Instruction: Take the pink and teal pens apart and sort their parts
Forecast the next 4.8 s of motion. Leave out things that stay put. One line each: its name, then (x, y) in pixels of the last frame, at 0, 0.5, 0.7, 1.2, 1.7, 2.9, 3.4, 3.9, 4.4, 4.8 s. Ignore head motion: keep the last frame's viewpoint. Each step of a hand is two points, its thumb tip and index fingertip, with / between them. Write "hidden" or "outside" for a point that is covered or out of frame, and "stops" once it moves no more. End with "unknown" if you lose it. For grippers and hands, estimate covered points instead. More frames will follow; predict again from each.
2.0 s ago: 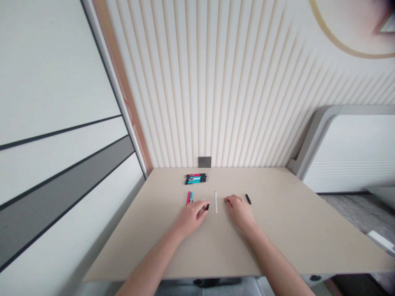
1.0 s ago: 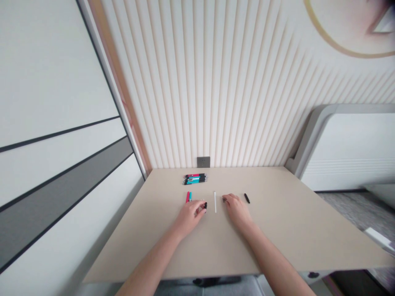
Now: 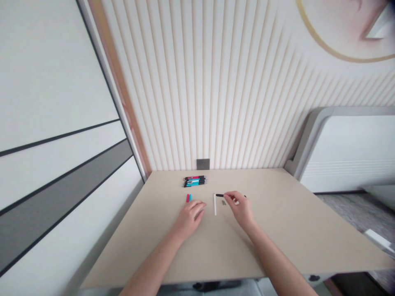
black pen grip section: (220, 196) (251, 197) (251, 199) stops
left hand: (203, 211)/(209, 206) (215, 227)/(223, 220) (214, 227)/(223, 220) (216, 228)/(223, 218) (216, 228)/(222, 216) (215, 226)/(220, 216) (214, 225)/(220, 213) (214, 225)/(219, 213) (213, 225)/(219, 212) (204, 211)/(211, 207)
right hand: (227, 195)/(225, 197) (256, 201)/(255, 201) (255, 201)/(253, 201) (254, 202)/(249, 200) (253, 201)/(248, 199) (229, 212)/(223, 210) (230, 212)/(223, 209) (220, 218)/(214, 213) stops

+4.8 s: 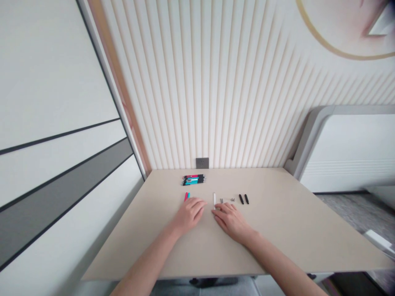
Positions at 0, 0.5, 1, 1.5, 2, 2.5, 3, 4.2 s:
teal pen barrel: (192, 183) (193, 182) (190, 184) (201, 189) (206, 195) (207, 195) (207, 195) (204, 191)
black pen grip section: hidden (201, 181) (198, 183) (210, 189) (217, 197) (217, 195) (219, 195) (215, 192)
silver pen tip: hidden hidden (202, 182) (216, 189) hidden hidden hidden (221, 192)
left hand: (201, 209)/(208, 205) (183, 186)/(188, 184) (183, 187)/(186, 186) (190, 191)/(193, 190) (196, 197)/(199, 194) (197, 197)/(199, 195) (198, 200)/(200, 193) (194, 194)/(194, 194)
right hand: (217, 217)/(211, 213) (218, 216)/(211, 211) (220, 215)/(212, 210) (217, 191)/(214, 189) (222, 194)/(222, 208) (223, 194)/(223, 203) (225, 191)/(223, 204) (223, 192)/(221, 192)

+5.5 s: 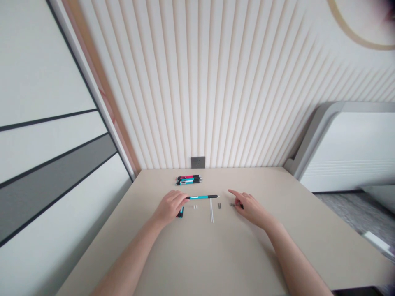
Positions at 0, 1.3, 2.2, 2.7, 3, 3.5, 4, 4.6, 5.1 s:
teal pen barrel: (200, 197) (202, 204) (203, 202) (203, 202) (204, 202) (204, 202) (203, 202) (203, 203) (203, 205)
black pen grip section: (213, 197) (215, 207) (218, 203) (217, 202) (218, 201) (218, 201) (217, 200) (219, 203) (219, 205)
left hand: (188, 201)/(189, 200) (191, 205)/(194, 201) stops
right hand: (239, 205)/(229, 192) (218, 205)/(218, 215) (219, 206)/(218, 204) (223, 202)/(217, 203) (224, 201)/(218, 202) (223, 202)/(218, 201) (223, 202)/(217, 200) (220, 206)/(218, 199) (219, 209)/(215, 204)

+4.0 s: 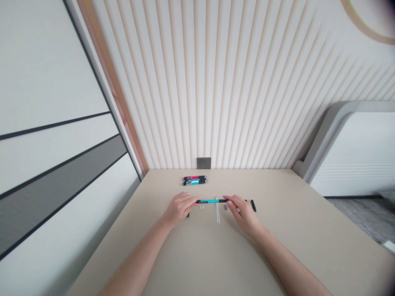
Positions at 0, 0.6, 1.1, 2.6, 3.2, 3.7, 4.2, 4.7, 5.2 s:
teal pen barrel: (209, 201) (209, 203) (210, 205) (195, 191) (201, 201) (206, 212) (207, 213) (187, 190) (174, 200)
black pen grip section: (223, 201) (225, 203) (226, 205) (217, 223) (215, 231) stops
white ink refill: hidden hidden hidden (205, 225) (201, 234) stops
left hand: (197, 205)/(202, 200) (197, 206)/(201, 201) (197, 206)/(202, 202) (186, 196)/(188, 193) (192, 205)/(193, 204) (198, 213)/(196, 215) (200, 212)/(199, 215) (180, 195)/(180, 198) (168, 204)/(172, 204)
right hand: (229, 202)/(223, 200) (226, 206)/(224, 199) (225, 209)/(221, 205) (216, 226)/(212, 227) (218, 214)/(214, 210) (216, 217)/(211, 215) (214, 219)/(210, 220) (219, 213)/(214, 214) (219, 214)/(216, 215)

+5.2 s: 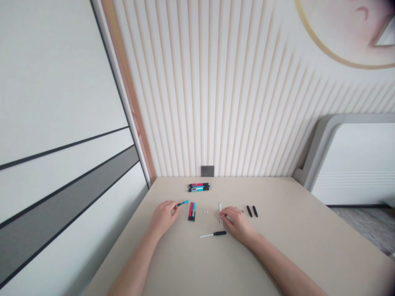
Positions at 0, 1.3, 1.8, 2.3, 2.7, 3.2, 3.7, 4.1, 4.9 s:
teal pen barrel: (182, 203) (188, 210) (190, 207) stops
black pen grip section: (220, 233) (220, 233) (220, 233) (219, 233) (218, 227) (221, 218) (232, 214) (228, 217) (227, 215)
white ink refill: (207, 235) (207, 235) (207, 235) (207, 236) (207, 228) (210, 217) (209, 211) (220, 212) (219, 210)
left hand: (177, 207)/(180, 207) (186, 218)/(189, 217) (188, 219)/(191, 215) (188, 216)/(192, 213) (200, 225)/(202, 222) (202, 219)/(202, 223) (204, 217)/(201, 224) (222, 223)/(217, 225) (221, 229)/(226, 228)
right hand: (223, 216)/(220, 218) (213, 212)/(208, 208) (212, 211)/(208, 209) (216, 233)/(213, 231) (215, 229)/(213, 231) (221, 219)/(215, 218) (231, 212)/(227, 215) (228, 215)/(225, 220) (227, 215)/(222, 213)

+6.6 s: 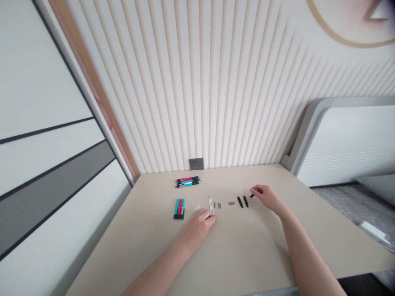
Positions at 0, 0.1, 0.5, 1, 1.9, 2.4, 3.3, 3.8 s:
teal pen with black grip: (188, 185) (188, 185) (188, 185) (188, 185) (188, 185) (189, 186) (200, 210) (201, 211)
left hand: (213, 223)/(218, 223) (214, 224)/(217, 226) (215, 222)/(220, 228) (215, 223)/(219, 228) (200, 210)/(205, 208) (180, 187)/(182, 189) (186, 210)/(190, 207) (186, 213)/(186, 214)
right hand: (250, 189)/(251, 194) (251, 192)/(252, 193) (250, 195)/(250, 195) (249, 197)/(247, 193) (250, 192)/(249, 194) (249, 193)/(248, 195) (216, 209)/(218, 220) (218, 208)/(222, 220)

